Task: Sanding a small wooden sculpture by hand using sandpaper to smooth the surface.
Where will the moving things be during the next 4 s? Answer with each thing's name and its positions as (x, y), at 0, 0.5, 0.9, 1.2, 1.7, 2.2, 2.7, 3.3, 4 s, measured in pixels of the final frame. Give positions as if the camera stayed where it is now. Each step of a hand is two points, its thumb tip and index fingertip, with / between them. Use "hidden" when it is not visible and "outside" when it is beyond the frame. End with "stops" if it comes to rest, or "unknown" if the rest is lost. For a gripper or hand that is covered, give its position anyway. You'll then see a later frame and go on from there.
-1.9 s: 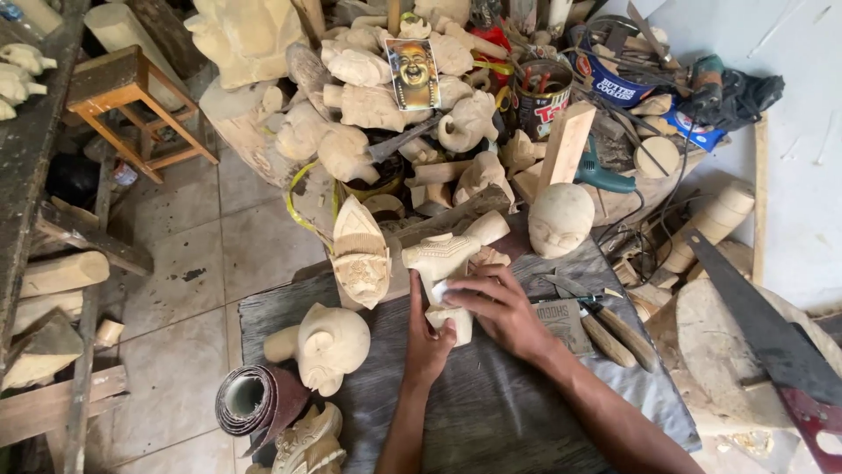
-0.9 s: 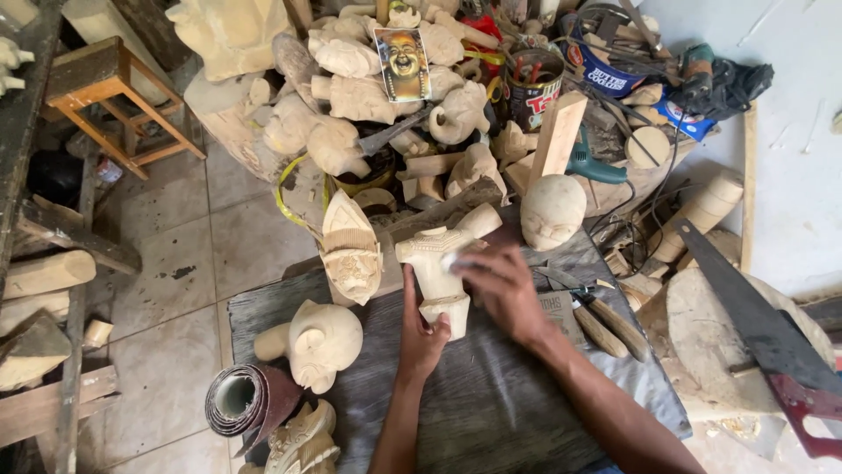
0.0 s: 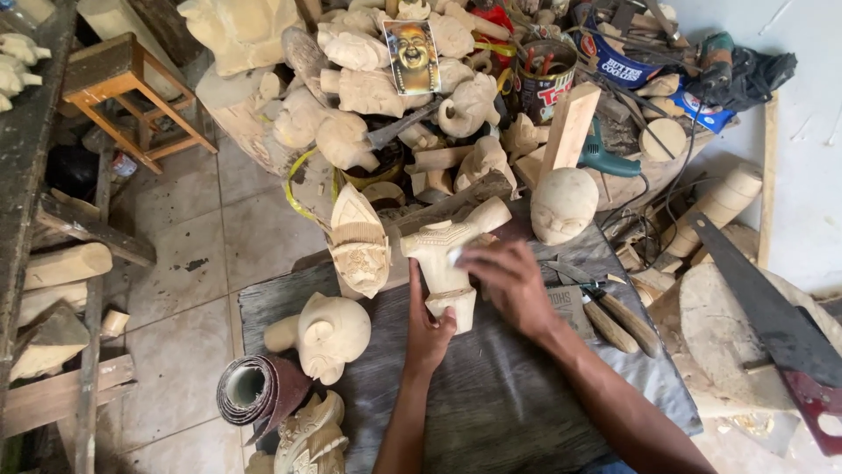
small pale piece of sandpaper: (455, 255) (455, 255) (441, 274) (452, 260) (441, 272) (466, 244) (444, 270) (465, 245) (468, 241)
right hand: (481, 271)/(459, 267) (476, 273)/(457, 269) (468, 285)/(445, 285) (474, 276)/(454, 272) (466, 282)/(444, 280) (495, 257)/(471, 251) (468, 282)/(449, 281) (490, 260)/(470, 252) (494, 258)/(473, 250)

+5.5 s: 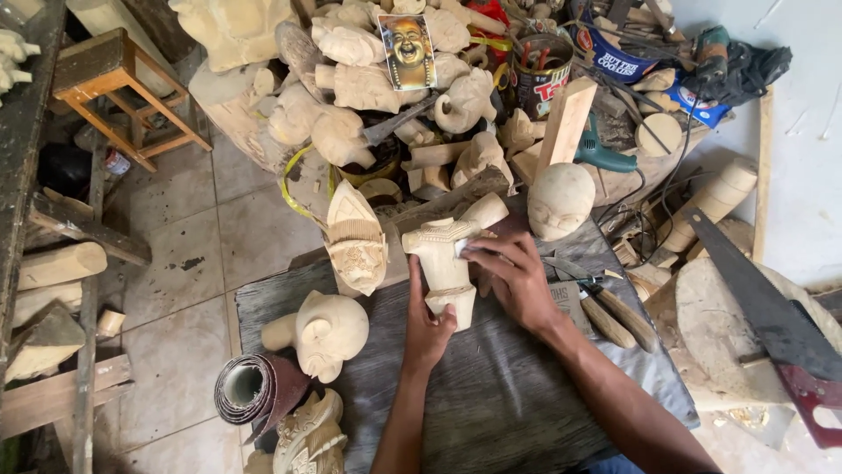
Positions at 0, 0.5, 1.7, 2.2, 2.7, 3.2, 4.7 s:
carved wooden torso: (443, 270) (438, 266) (445, 266) (442, 265) (444, 268) (448, 271) (467, 260)
small pale piece of sandpaper: (462, 246) (439, 276) (444, 266) (445, 278) (457, 287) (455, 269) (465, 273)
left hand: (453, 311)/(409, 254) (454, 310)/(409, 254) (457, 313)/(414, 255) (452, 306)/(409, 255) (449, 310)/(405, 255) (455, 313)/(411, 256) (481, 297)/(488, 279)
right hand: (489, 261)/(466, 255) (471, 286)/(447, 286) (471, 275)/(450, 273) (473, 287)/(453, 285) (470, 281)/(478, 268) (469, 276)/(476, 267) (487, 268)/(473, 238)

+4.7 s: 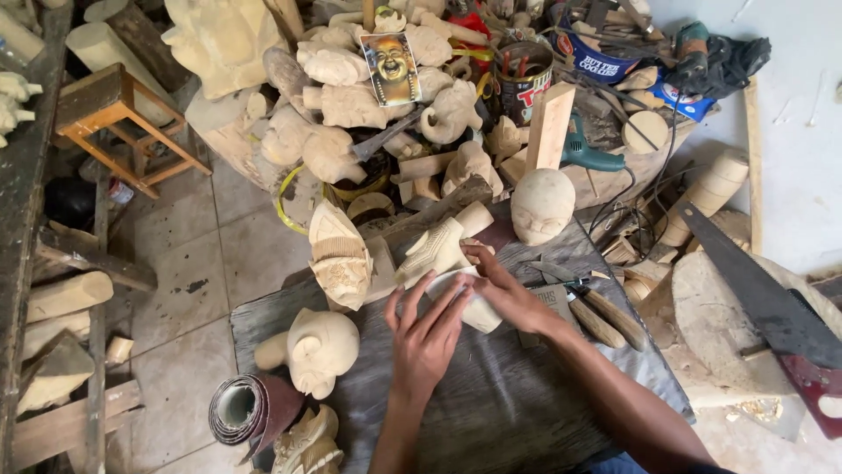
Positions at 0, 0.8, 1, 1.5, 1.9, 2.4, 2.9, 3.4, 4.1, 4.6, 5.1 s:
small pale piece of sandpaper: (447, 283) (419, 268) (421, 261) (425, 263) (442, 269) (438, 264) (438, 263) (452, 274) (434, 262) (449, 273) (449, 272)
left hand: (464, 306)/(469, 288) (425, 285)/(426, 275) (426, 288)/(421, 267) (431, 288)/(425, 270) (441, 294)/(438, 276) (434, 290)/(432, 271) (434, 291)/(432, 271) (451, 298)/(450, 279) (436, 293)/(441, 274) (454, 301)/(455, 284) (452, 301)/(455, 287)
right hand: (467, 277)/(456, 247) (471, 271)/(481, 230) (446, 289)/(458, 233) (447, 298)/(473, 240) (447, 300)/(478, 236) (454, 303)/(477, 230) (450, 307)/(469, 249) (454, 296)/(490, 223) (452, 310)/(478, 234) (459, 289)/(499, 218) (461, 296)/(497, 219)

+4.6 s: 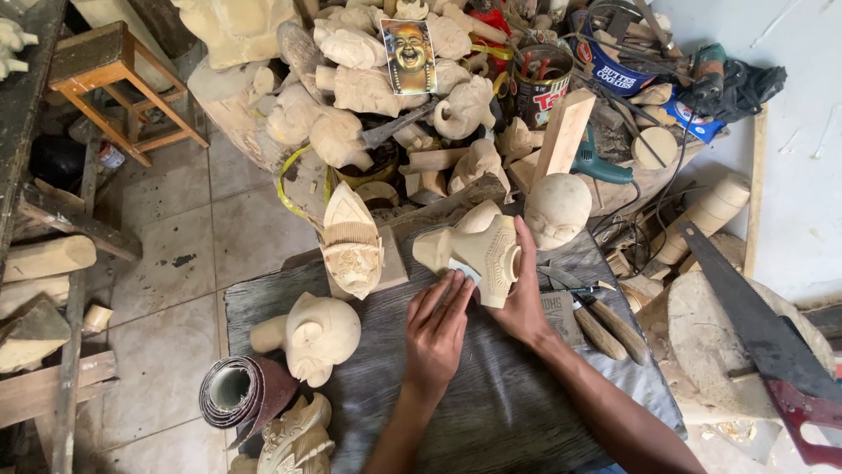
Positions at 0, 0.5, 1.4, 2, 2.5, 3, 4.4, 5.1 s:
carved wooden torso: (471, 254) (473, 257) (468, 270) (470, 258) (470, 262) (467, 271) stops
small pale piece of sandpaper: (464, 271) (463, 270) (455, 263) (461, 266) (455, 262) stops
right hand: (470, 289)/(518, 221) (471, 296)/(517, 221) (466, 307)/(495, 227) (476, 290)/(513, 213) (471, 293)/(506, 215) (463, 307)/(487, 227) (468, 304)/(494, 222) (466, 312)/(485, 227)

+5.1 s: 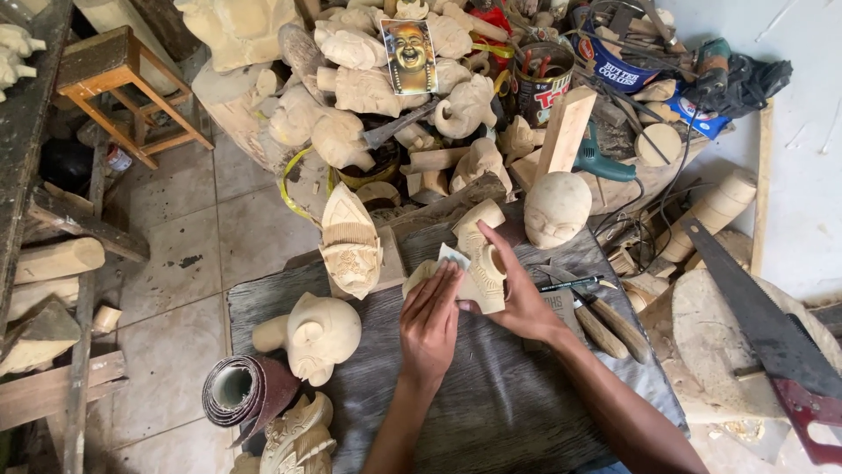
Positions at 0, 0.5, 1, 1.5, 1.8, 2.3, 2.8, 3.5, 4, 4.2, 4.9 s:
carved wooden torso: (468, 271) (472, 261) (467, 266) (461, 275) (462, 274) (468, 267) (469, 267) (471, 265) (465, 279) (472, 258) (476, 254)
right hand: (464, 312)/(481, 228) (467, 294)/(497, 211) (463, 299)/(491, 215) (457, 307)/(488, 223) (457, 307)/(482, 220) (460, 299)/(493, 216) (462, 304)/(489, 221) (464, 295)/(497, 212) (458, 314)/(478, 227) (468, 288)/(507, 207) (473, 287)/(508, 203)

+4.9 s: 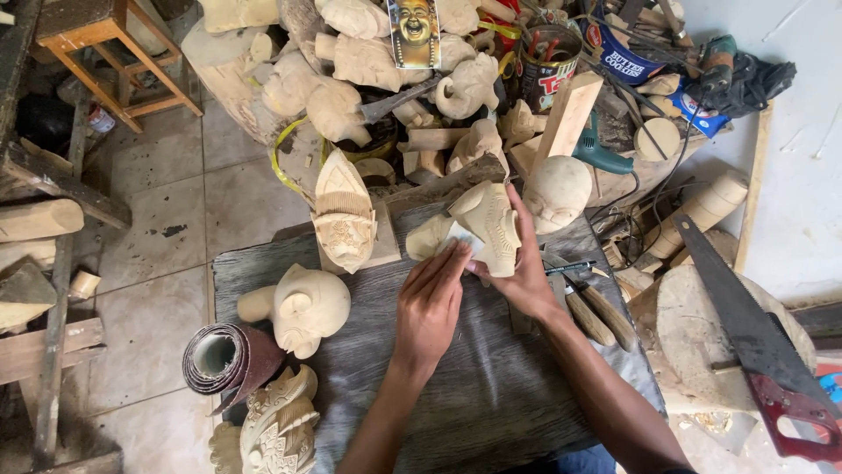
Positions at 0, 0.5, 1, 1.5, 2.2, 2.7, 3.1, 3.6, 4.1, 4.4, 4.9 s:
carved wooden torso: (475, 232) (469, 255) (470, 250) (471, 237) (469, 236) (468, 257) (468, 255) (471, 232) (469, 256) (467, 259) (476, 231)
small pale piece of sandpaper: (464, 240) (460, 230) (461, 230) (465, 242) (461, 242) (461, 231) (462, 231) (466, 243) (463, 233) (462, 234) (468, 257)
left hand: (456, 270)/(470, 247) (450, 265)/(462, 242) (451, 267)/(461, 243) (452, 272)/(466, 250) (449, 270)/(464, 250) (450, 263)/(462, 240) (451, 266)/(463, 243) (452, 269)/(466, 249) (447, 261)/(461, 240) (446, 261)/(460, 241) (462, 272)/(463, 264)
right hand: (470, 266)/(511, 181) (462, 288)/(482, 199) (461, 284)/(488, 195) (467, 272)/(501, 188) (461, 272)/(499, 187) (457, 289)/(479, 200) (460, 284)/(485, 196) (468, 268)/(504, 186) (458, 292)/(479, 200) (452, 295)/(471, 203) (491, 266)/(517, 182)

